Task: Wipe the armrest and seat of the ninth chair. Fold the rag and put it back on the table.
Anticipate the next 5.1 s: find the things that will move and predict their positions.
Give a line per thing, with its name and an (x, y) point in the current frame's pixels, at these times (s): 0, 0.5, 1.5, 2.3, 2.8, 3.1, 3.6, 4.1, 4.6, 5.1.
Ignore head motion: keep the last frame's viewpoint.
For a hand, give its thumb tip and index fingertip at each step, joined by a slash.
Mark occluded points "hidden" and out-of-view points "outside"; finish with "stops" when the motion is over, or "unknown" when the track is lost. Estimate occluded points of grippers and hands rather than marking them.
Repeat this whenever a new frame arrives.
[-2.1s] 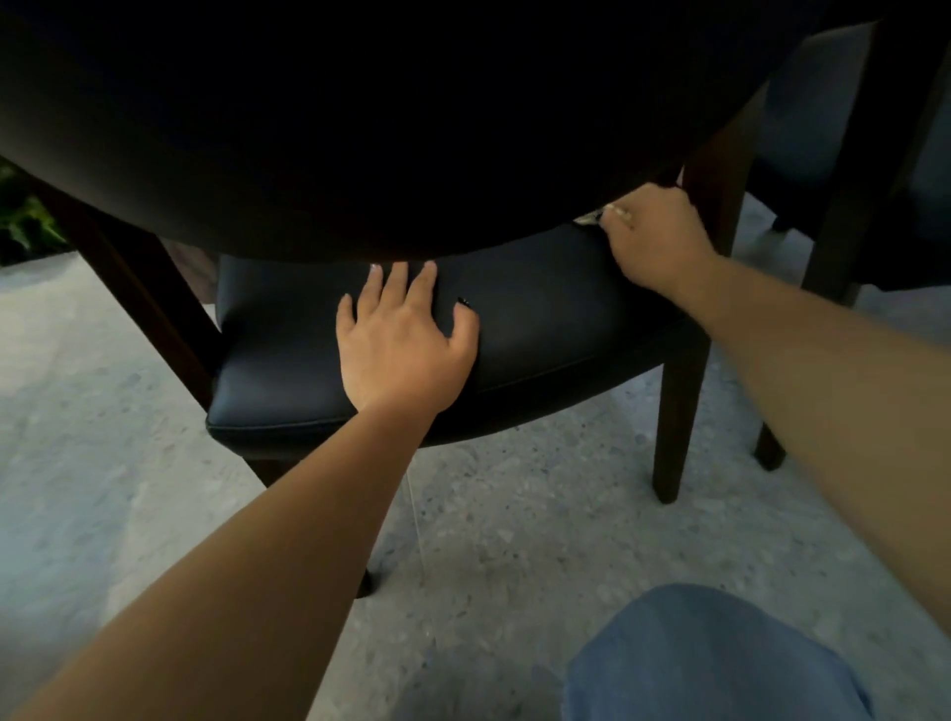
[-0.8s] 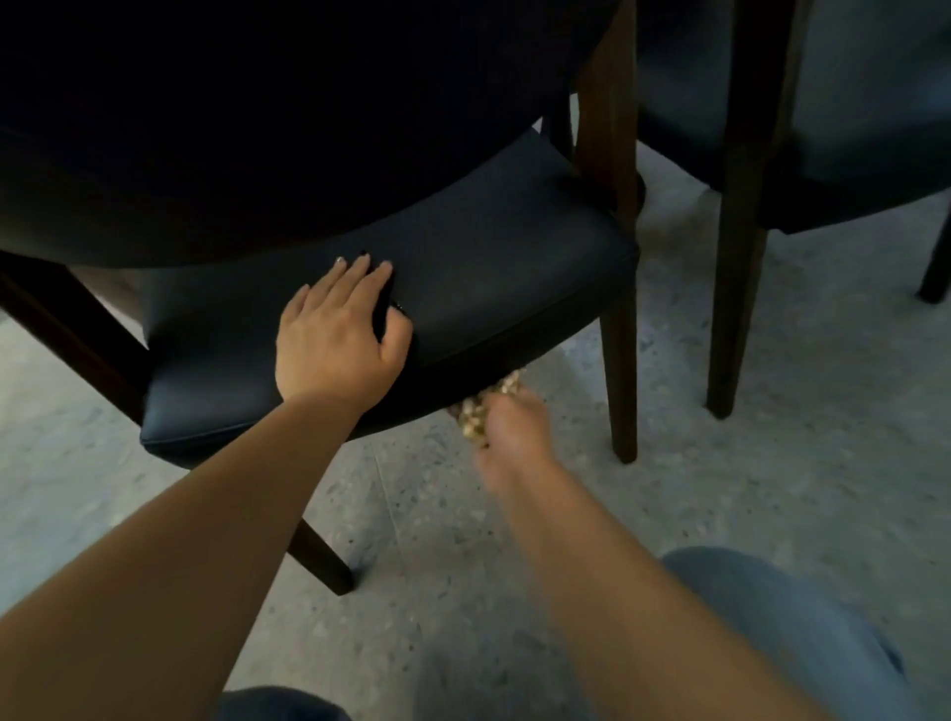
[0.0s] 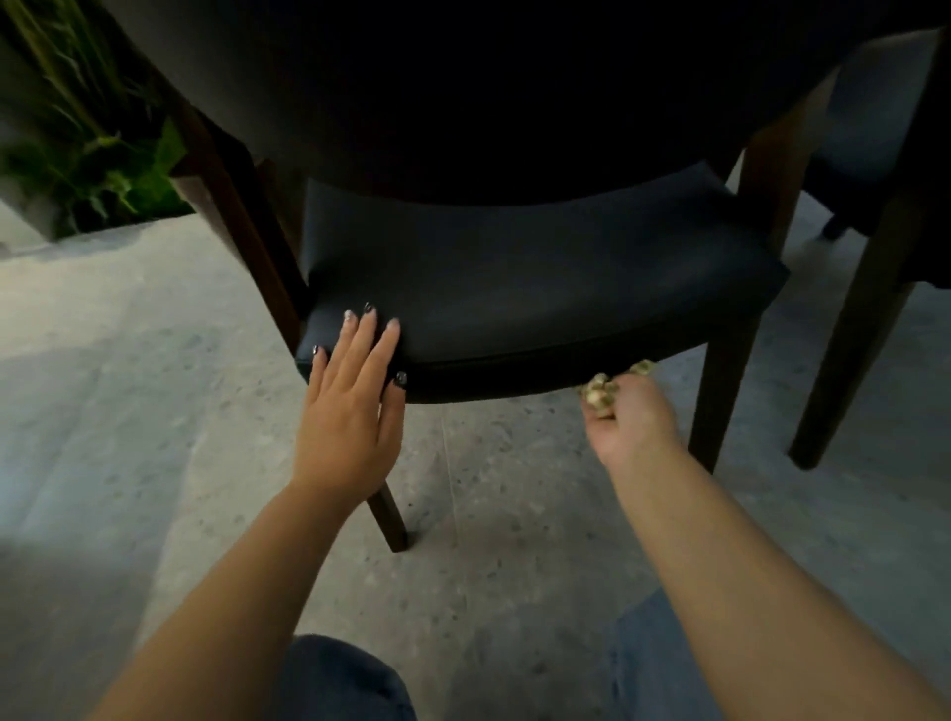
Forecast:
green and beige checkered rag: (606, 391) (378, 434) (406, 368) (445, 431) (407, 461) (313, 444) hidden hidden hidden hidden
left hand: (395, 373)/(390, 314) (338, 437)/(292, 361) (400, 456)/(302, 392) (441, 406)/(463, 416) (382, 408)/(383, 401) (296, 401)/(279, 362) unknown
right hand: (608, 384)/(603, 371) (386, 425)/(358, 409) (434, 394)/(421, 396) (455, 424)/(441, 371) (427, 414)/(423, 396) (373, 372)/(357, 357) unknown

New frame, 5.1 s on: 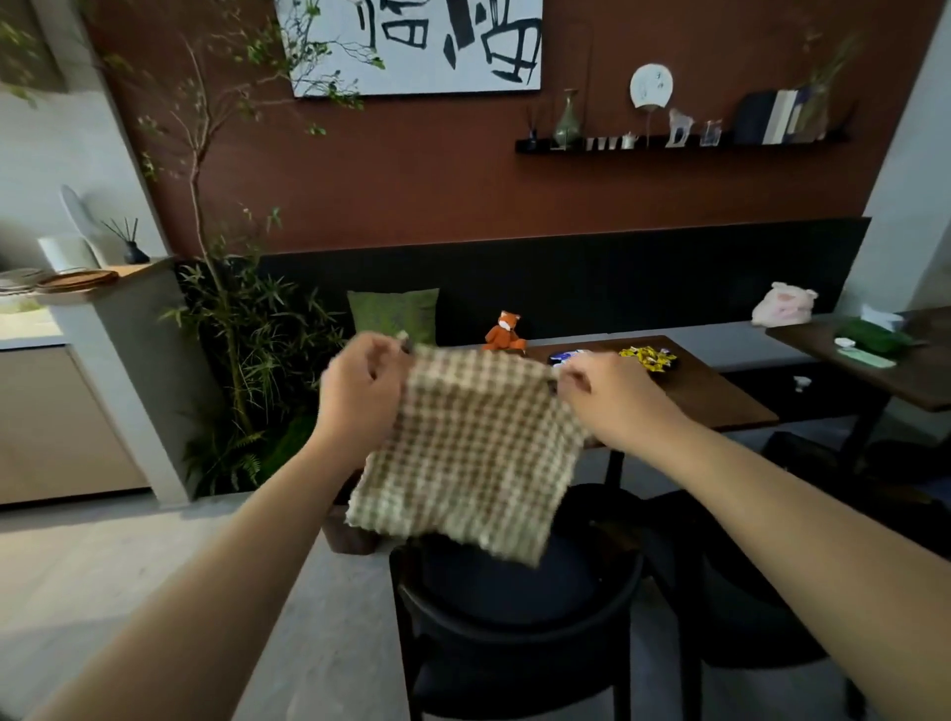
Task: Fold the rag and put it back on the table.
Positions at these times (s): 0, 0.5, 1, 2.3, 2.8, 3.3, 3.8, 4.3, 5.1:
green and beige checkered rag: (468, 449) (473, 491) (461, 587) (463, 530) (518, 539) (575, 481) (558, 392) (506, 363) (552, 337)
left hand: (401, 335)/(406, 348) (417, 376)/(425, 392) (469, 438)/(478, 450) (482, 450)/(488, 447) (531, 432)/(533, 434) (534, 388)/(529, 391) (543, 338)/(540, 342) (502, 313)/(495, 322) (540, 310)/(540, 305)
right hand: (561, 365)/(553, 384) (528, 403)/(523, 417) (487, 492)/(491, 446) (478, 505)/(490, 450) (538, 504)/(533, 463) (626, 477)/(581, 468) (583, 388)/(575, 384) (524, 336)/(528, 335) (551, 305)/(557, 299)

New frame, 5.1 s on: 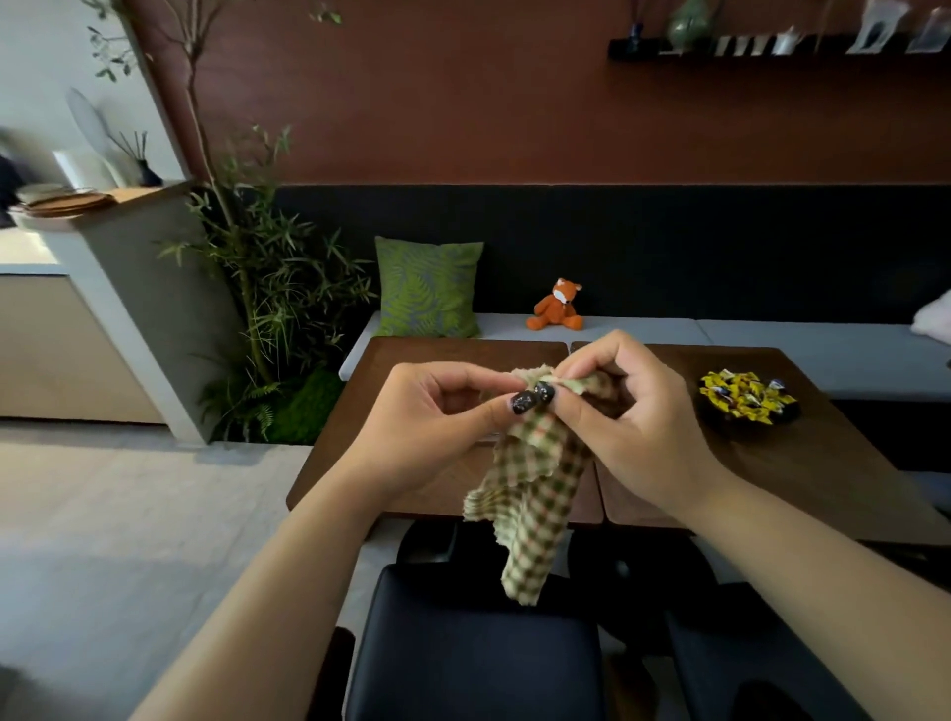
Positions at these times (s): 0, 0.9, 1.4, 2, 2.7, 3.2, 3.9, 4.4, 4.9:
green and beige checkered rag: (535, 476) (573, 488) (471, 490) (516, 499) (566, 499) (538, 471) (558, 436) (567, 510) (575, 385)
left hand: (517, 409)/(525, 389) (500, 425)/(508, 422) (480, 403)/(483, 401) (498, 426)/(505, 430) (501, 419)/(503, 414) (495, 413)/(495, 405) (553, 425)/(567, 402) (543, 448)/(566, 466) (531, 392)/(554, 382)
right hand: (551, 391)/(567, 381) (550, 440)/(560, 435) (534, 441)/(529, 436) (606, 485)/(597, 482) (614, 466)/(596, 477) (596, 426)/(609, 419) (582, 315)/(577, 303) (592, 462)/(595, 485) (648, 385)/(623, 362)

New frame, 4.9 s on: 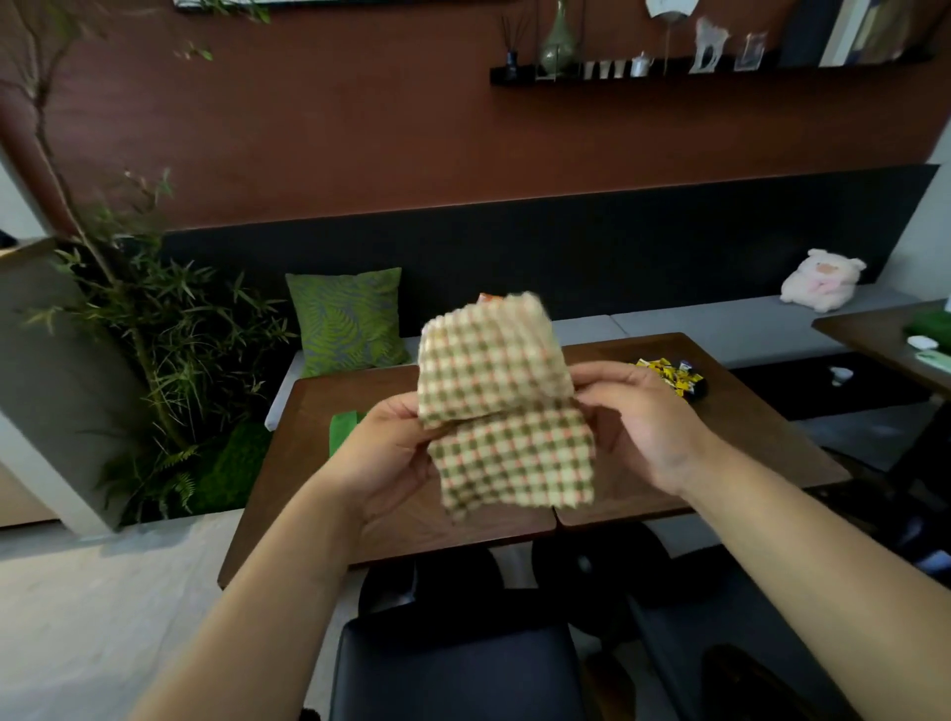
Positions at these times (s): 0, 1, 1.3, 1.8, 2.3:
green and beige checkered rag: (502, 409) (458, 537) (470, 525) (480, 495) (480, 488)
left hand: (461, 422)/(482, 409) (429, 495)/(434, 499) (442, 493)/(443, 495) (469, 513)/(458, 477) (464, 518)/(448, 486)
right hand: (569, 396)/(543, 380) (493, 499)/(483, 498) (495, 494)/(496, 486) (496, 503)/(494, 477) (496, 494)/(497, 464)

